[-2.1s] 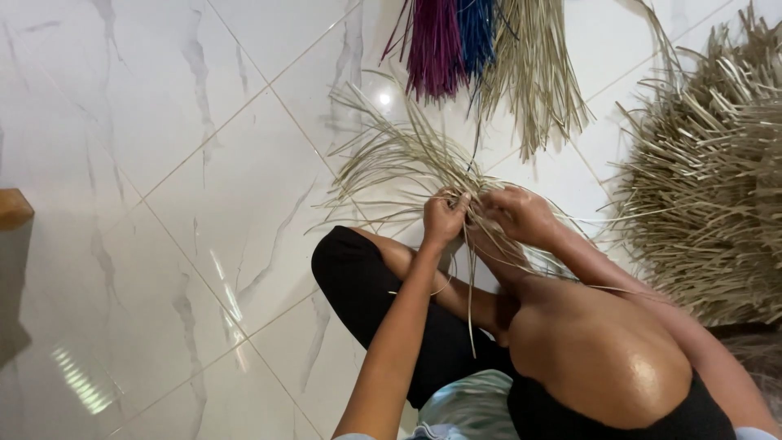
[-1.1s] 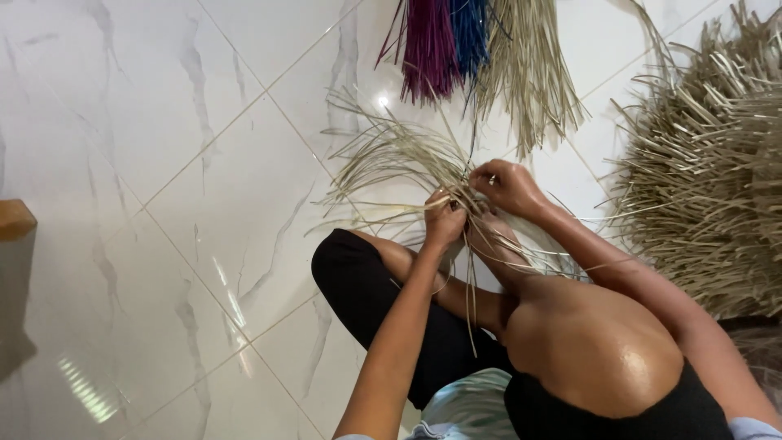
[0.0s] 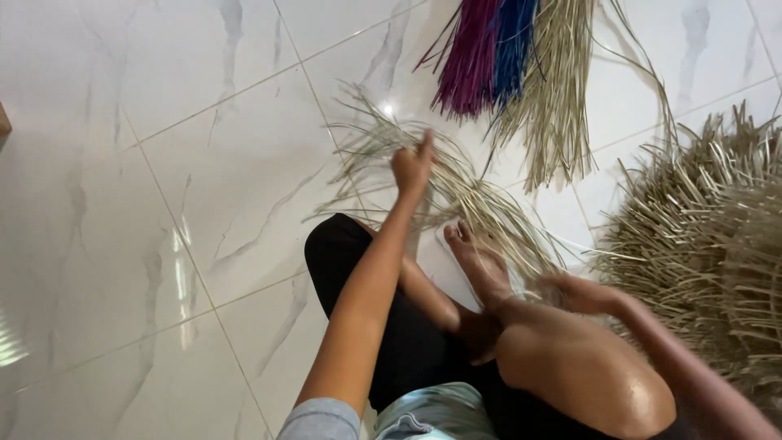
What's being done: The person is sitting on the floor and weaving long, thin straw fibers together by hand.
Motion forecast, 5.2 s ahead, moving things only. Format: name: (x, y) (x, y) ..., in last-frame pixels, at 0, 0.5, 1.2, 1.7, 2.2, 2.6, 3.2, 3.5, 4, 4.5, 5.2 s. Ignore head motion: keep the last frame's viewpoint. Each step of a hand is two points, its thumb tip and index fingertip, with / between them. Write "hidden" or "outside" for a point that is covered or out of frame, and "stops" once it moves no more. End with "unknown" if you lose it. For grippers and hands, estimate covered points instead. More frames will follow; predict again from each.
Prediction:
partly woven straw bunch: (464, 192) (451, 179) (399, 171) (412, 155) (398, 208) (411, 181) (402, 184) (421, 172) (435, 175) (428, 172) (438, 188)
left hand: (434, 136)/(437, 166) (477, 177)/(450, 190) (441, 152)/(429, 156) (430, 176)/(434, 190) (444, 67)/(446, 101) (399, 96)/(355, 112) (437, 167)/(428, 167) (443, 163)/(435, 164) (455, 174)/(452, 169) (457, 177)/(454, 171) (452, 199)/(449, 196)
right hand: (547, 291)/(539, 297) (476, 166)/(490, 124) (432, 202)/(436, 175) (446, 166)/(454, 161) (445, 217)/(453, 213) (450, 180)/(456, 188) (449, 187)/(456, 192) (525, 227)/(536, 216) (466, 184)/(475, 171) (464, 178)/(468, 174) (581, 274)/(563, 261)

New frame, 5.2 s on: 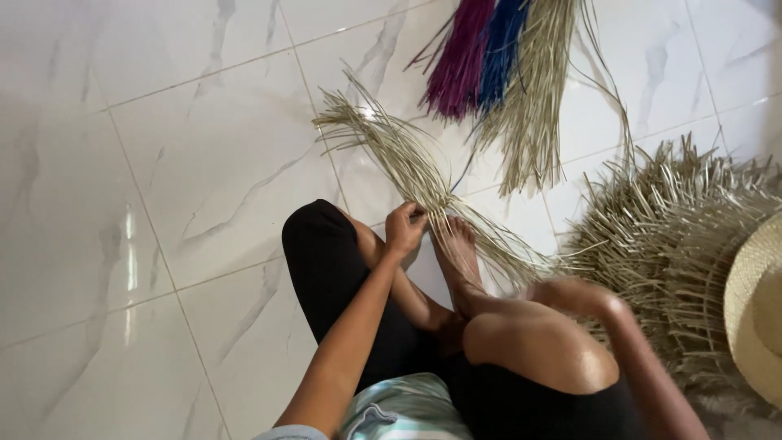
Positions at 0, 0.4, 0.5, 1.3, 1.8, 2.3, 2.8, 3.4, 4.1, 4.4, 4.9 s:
single straw strand: hidden hidden hidden (529, 151) (486, 191) (437, 217) (430, 205) (426, 175) (442, 201) (421, 167) (449, 198)
left hand: (429, 218)/(426, 215) (429, 214)/(427, 211) (430, 214)/(428, 211) (422, 220)/(403, 195) (468, 212)/(463, 204) (437, 229)/(437, 226) (401, 223)/(403, 221) (231, 174)/(236, 163) (416, 199)/(417, 200) (338, 179)/(335, 170) (433, 204)/(433, 201)
right hand: (546, 298)/(528, 285) (496, 254)/(503, 256) (497, 266)/(505, 266) (519, 178)/(525, 176) (510, 186)/(509, 189) (445, 218)/(444, 216) (467, 194)/(464, 189) (582, 154)/(581, 160) (503, 169)/(494, 176) (554, 154)/(545, 163) (473, 179)/(475, 182)

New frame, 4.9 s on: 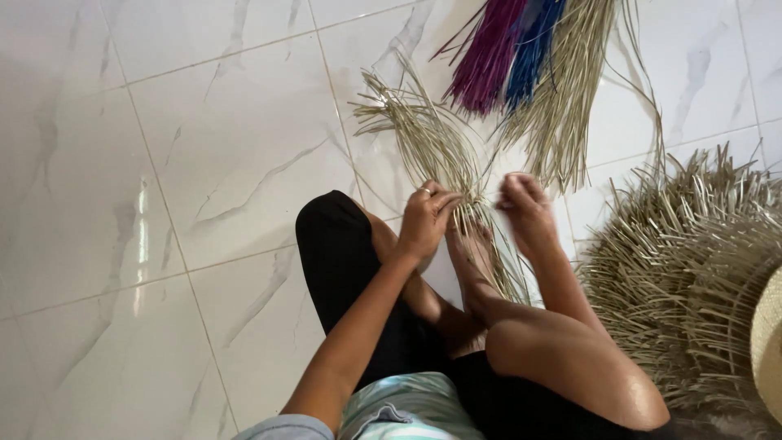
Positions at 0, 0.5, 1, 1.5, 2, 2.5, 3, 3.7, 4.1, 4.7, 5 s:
partly woven straw bunch: (467, 200) (460, 202) (467, 204) (477, 199) (478, 194) (479, 201) (483, 206) (484, 206) (484, 208) (483, 202) (475, 205)
single straw strand: (479, 198) (458, 207) hidden hidden hidden hidden hidden hidden hidden hidden hidden
left hand: (462, 203)/(462, 201) (454, 213)/(450, 208) (460, 212)/(459, 208) (460, 217)/(458, 215) (461, 220)/(461, 220) stops
right hand: (506, 181)/(508, 184) (466, 206)/(472, 206) (474, 205)/(481, 206) (587, 192)/(591, 185) (460, 210)/(464, 209) (471, 229)/(480, 229) (472, 239)/(473, 238) (464, 247)/(473, 238) (467, 242)/(463, 245) (466, 217)/(462, 215) (466, 217)/(468, 219)

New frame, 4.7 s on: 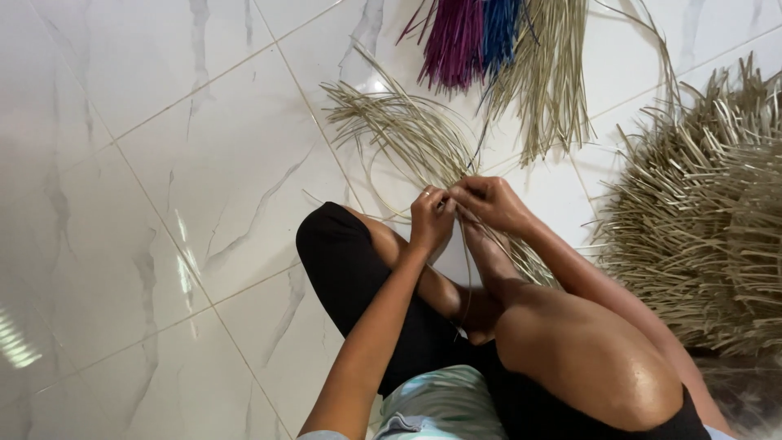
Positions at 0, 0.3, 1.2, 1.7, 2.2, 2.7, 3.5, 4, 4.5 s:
right hand: (455, 197)/(451, 196) (460, 194)/(463, 195) (450, 196)/(456, 193) (470, 212)/(471, 216) (465, 214)/(473, 211) (465, 216)/(470, 215) (461, 189)/(463, 189) (478, 220)/(478, 220) (466, 218)/(464, 212)

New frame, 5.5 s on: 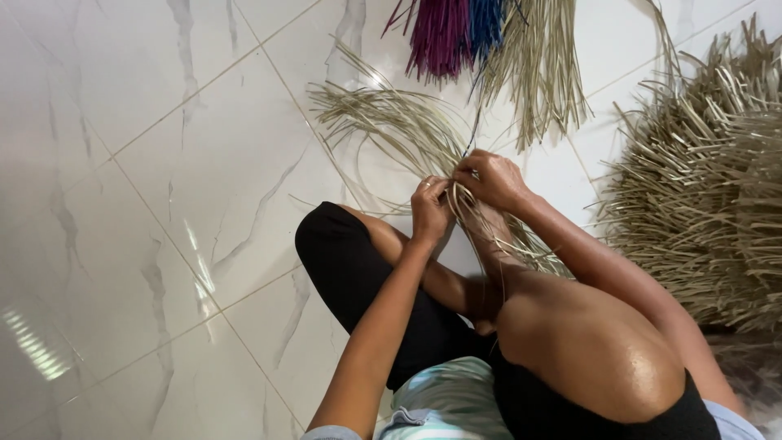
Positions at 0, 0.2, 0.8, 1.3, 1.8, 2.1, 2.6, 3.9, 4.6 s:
left hand: (461, 189)/(459, 186) (460, 189)/(459, 186) (460, 187)/(462, 185) (461, 188)/(462, 187) (461, 189)/(462, 187) (464, 188)/(461, 183) (466, 184)/(465, 182) (423, 112)/(419, 131) (456, 185)/(450, 187)
right hand: (457, 178)/(463, 175) (463, 185)/(468, 182) (475, 201)/(480, 196) (468, 201)/(468, 195) (463, 181)/(464, 175) (481, 204)/(483, 205) (474, 192)/(472, 187) (528, 230)/(522, 211) (581, 147)/(574, 145)

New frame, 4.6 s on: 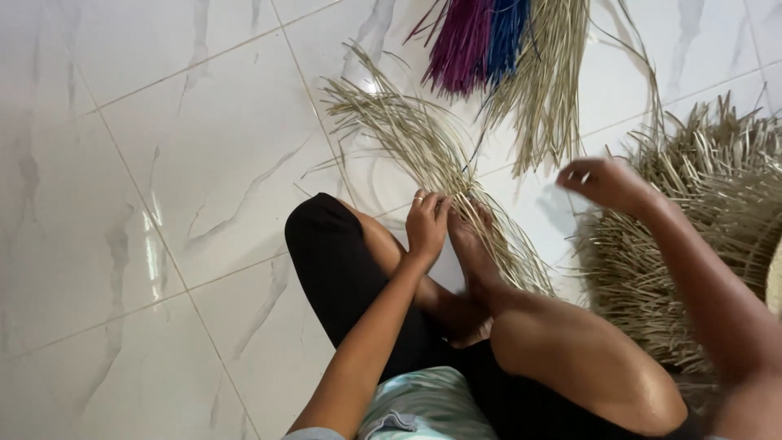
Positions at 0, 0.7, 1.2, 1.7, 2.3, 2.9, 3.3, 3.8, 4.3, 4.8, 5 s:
single straw strand: hidden (547, 103) (544, 115) (440, 199) (424, 208) (410, 143) (444, 170) (484, 143) (448, 137) (377, 163) (397, 172)
left hand: (451, 200)/(444, 201) (445, 187)/(433, 198) (479, 198)/(471, 200) (442, 201)/(446, 202) (401, 212)/(406, 214) (213, 195)/(214, 189) (415, 171)/(416, 167) (413, 186)/(417, 184) (355, 180)/(354, 178) (274, 178)/(280, 176) (335, 176)/(336, 171)
right hand: (568, 185)/(561, 182) (543, 129)/(543, 130) (546, 123)/(544, 127) (453, 192)/(445, 187) (438, 184)/(437, 177) (634, 96)/(638, 106) (479, 137)/(479, 134) (567, 83)/(569, 83) (600, 73)/(599, 67) (510, 158)/(498, 155) (462, 185)/(462, 183)

